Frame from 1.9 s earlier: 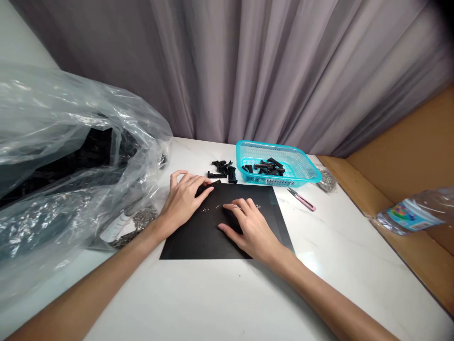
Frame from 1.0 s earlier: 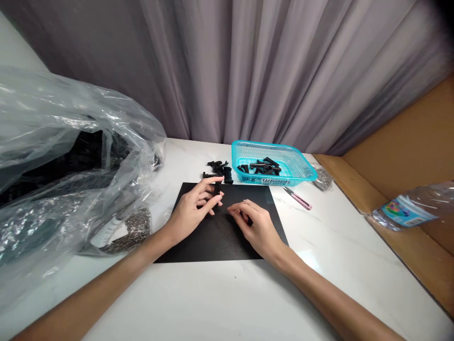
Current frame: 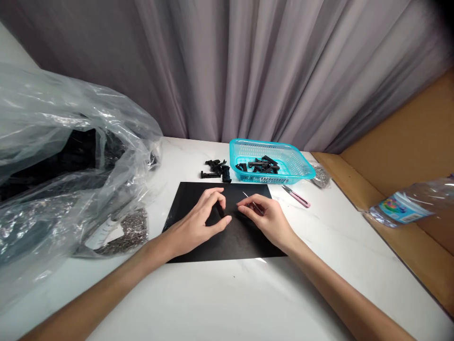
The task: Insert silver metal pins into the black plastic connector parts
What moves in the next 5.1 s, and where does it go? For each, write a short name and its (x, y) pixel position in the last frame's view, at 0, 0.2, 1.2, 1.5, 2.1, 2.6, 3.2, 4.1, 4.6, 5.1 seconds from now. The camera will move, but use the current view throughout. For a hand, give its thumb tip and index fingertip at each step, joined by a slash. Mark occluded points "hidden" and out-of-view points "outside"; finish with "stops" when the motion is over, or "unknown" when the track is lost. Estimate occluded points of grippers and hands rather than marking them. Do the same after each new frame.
black plastic connector: (221, 208) (221, 210) (226, 210) (226, 212) (226, 211) (228, 212) (230, 218) (230, 214) stops
thin metal pick tool: (249, 200) (249, 201) (248, 214) hidden hidden hidden hidden (251, 208) (243, 215) (241, 219)
left hand: (229, 218)/(223, 212) (231, 220)/(223, 213) (231, 225)/(232, 197) (227, 225)/(231, 198) (226, 221)/(233, 198) (229, 223)/(234, 198) (231, 227)/(237, 205) (235, 231)/(232, 202) (233, 227)/(230, 203) (234, 225)/(231, 204)
right hand: (241, 208)/(239, 208) (241, 209)/(239, 209) (240, 215)/(237, 220) (236, 222)/(233, 225) (237, 225)/(231, 230) (234, 227)/(234, 230) (230, 232)/(236, 233) (248, 205)/(250, 215) (246, 209)/(246, 216) (242, 215)/(243, 222)

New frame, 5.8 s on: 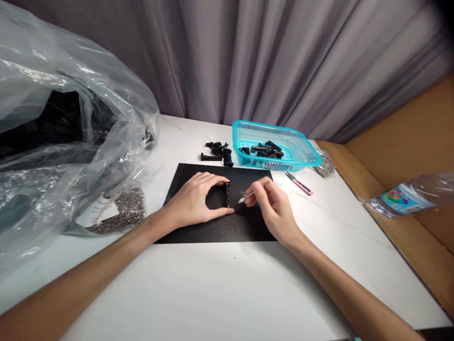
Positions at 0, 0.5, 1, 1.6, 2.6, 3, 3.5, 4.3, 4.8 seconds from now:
black plastic connector: (227, 194) (228, 195) (229, 194) (229, 193) (229, 194) (229, 193) (230, 193) (234, 201) (237, 207)
small silver metal pin: hidden hidden hidden hidden hidden hidden (255, 182) (246, 187) (246, 191)
left hand: (233, 209)/(229, 185) (234, 210)/(232, 183) (234, 209)/(231, 182) (234, 209)/(233, 182) (235, 210)/(234, 182) (234, 209)/(234, 182) (235, 209)/(234, 182) (240, 220)/(236, 190) (241, 226)/(240, 194)
right hand: (256, 184)/(252, 195) (257, 190)/(246, 186) (255, 195)/(245, 188) (251, 187)/(249, 184) (256, 191)/(242, 188) (255, 184)/(254, 187) (256, 183)/(257, 184) (252, 188)/(248, 189) (251, 194)/(243, 185)

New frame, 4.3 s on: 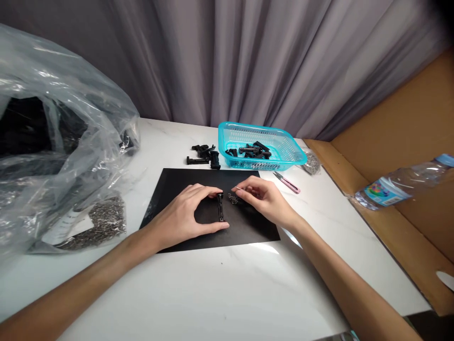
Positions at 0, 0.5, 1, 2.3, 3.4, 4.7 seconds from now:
right hand: (237, 193)/(234, 194) (236, 199)/(229, 190) (234, 199)/(232, 199) (224, 199)/(224, 199) (228, 203)/(220, 207) (222, 199)/(227, 200)

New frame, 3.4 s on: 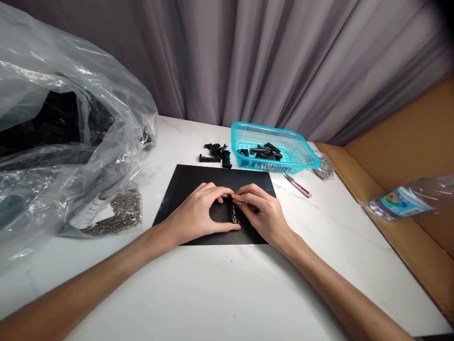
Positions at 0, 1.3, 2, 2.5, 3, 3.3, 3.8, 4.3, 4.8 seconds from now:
black plastic connector: (233, 209) (235, 209) (235, 210) (231, 209) (233, 211) (233, 211) (231, 209) (232, 208) (229, 194)
thin metal pick tool: hidden hidden (265, 179) (246, 191) (242, 195) (242, 196) (272, 179) (257, 190) (242, 200)
left hand: (239, 228)/(234, 198) (239, 228)/(236, 198) (239, 230)/(237, 197) (238, 229)/(234, 197) (239, 231)/(236, 200) (240, 232)/(238, 198) (236, 231)/(235, 196) (236, 229)/(233, 196) (227, 211)/(229, 181)
right hand: (239, 200)/(231, 203) (235, 195)/(238, 197) (262, 170)/(250, 182) (251, 183)/(244, 192) (247, 187)/(240, 196) (246, 189)/(240, 199) (270, 173)/(264, 192) (238, 196)/(241, 214) (225, 210)/(228, 203)

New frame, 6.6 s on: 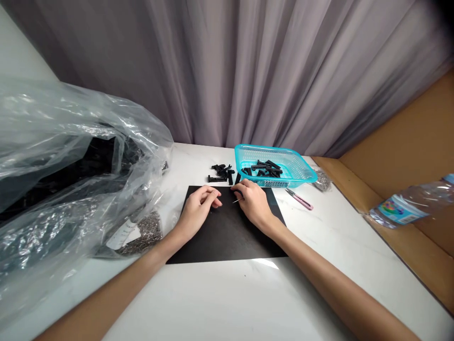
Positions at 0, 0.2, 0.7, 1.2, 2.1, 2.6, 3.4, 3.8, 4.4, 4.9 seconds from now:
black plastic connector: (237, 180) (238, 180) (220, 189) (215, 195) (215, 192) (228, 198) (238, 214) (241, 210) (241, 212) (241, 214)
thin metal pick tool: (237, 201) (237, 202) (226, 218) (224, 229) (230, 223) (259, 220) (267, 218) hidden hidden hidden
small silver metal pin: hidden hidden hidden hidden hidden hidden (249, 210) (245, 217) (244, 222) (244, 225)
left hand: (220, 191)/(220, 196) (220, 191)/(219, 196) (221, 193)/(221, 197) (216, 189)/(216, 197) (219, 189)/(214, 176) (238, 210)/(231, 190) (234, 212)/(240, 215) (248, 228)/(241, 201) (240, 225)/(245, 197) (239, 228)/(246, 197)
right hand: (239, 192)/(233, 190) (239, 192)/(232, 188) (225, 206)/(216, 203) (218, 220)/(207, 212) (224, 214)/(223, 215) (250, 214)/(249, 215) (255, 211)/(255, 212) (248, 217)/(248, 219) (248, 223)/(247, 223) (247, 226)/(245, 226)

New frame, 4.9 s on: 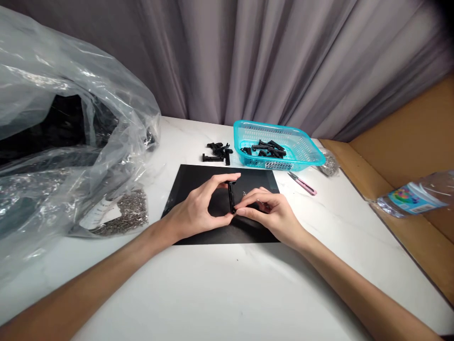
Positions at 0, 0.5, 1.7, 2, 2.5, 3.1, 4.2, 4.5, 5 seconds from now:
thin metal pick tool: hidden hidden hidden hidden (274, 211) (250, 203) (243, 207) (273, 181) hidden
left hand: (230, 212)/(239, 178) (231, 212)/(238, 178) (233, 215)/(241, 186) (233, 218)/(240, 188) (239, 218)/(238, 189) (234, 220)/(233, 189) (235, 215)/(236, 189) (233, 215)/(233, 187) (233, 215)/(231, 186)
right hand: (238, 211)/(236, 210) (238, 212)/(236, 213) (235, 218)/(239, 219) (235, 218)/(241, 219) (262, 191)/(257, 216) (251, 199)/(245, 203) (241, 210)/(239, 211) (271, 178)/(262, 189) (264, 201)/(251, 197)

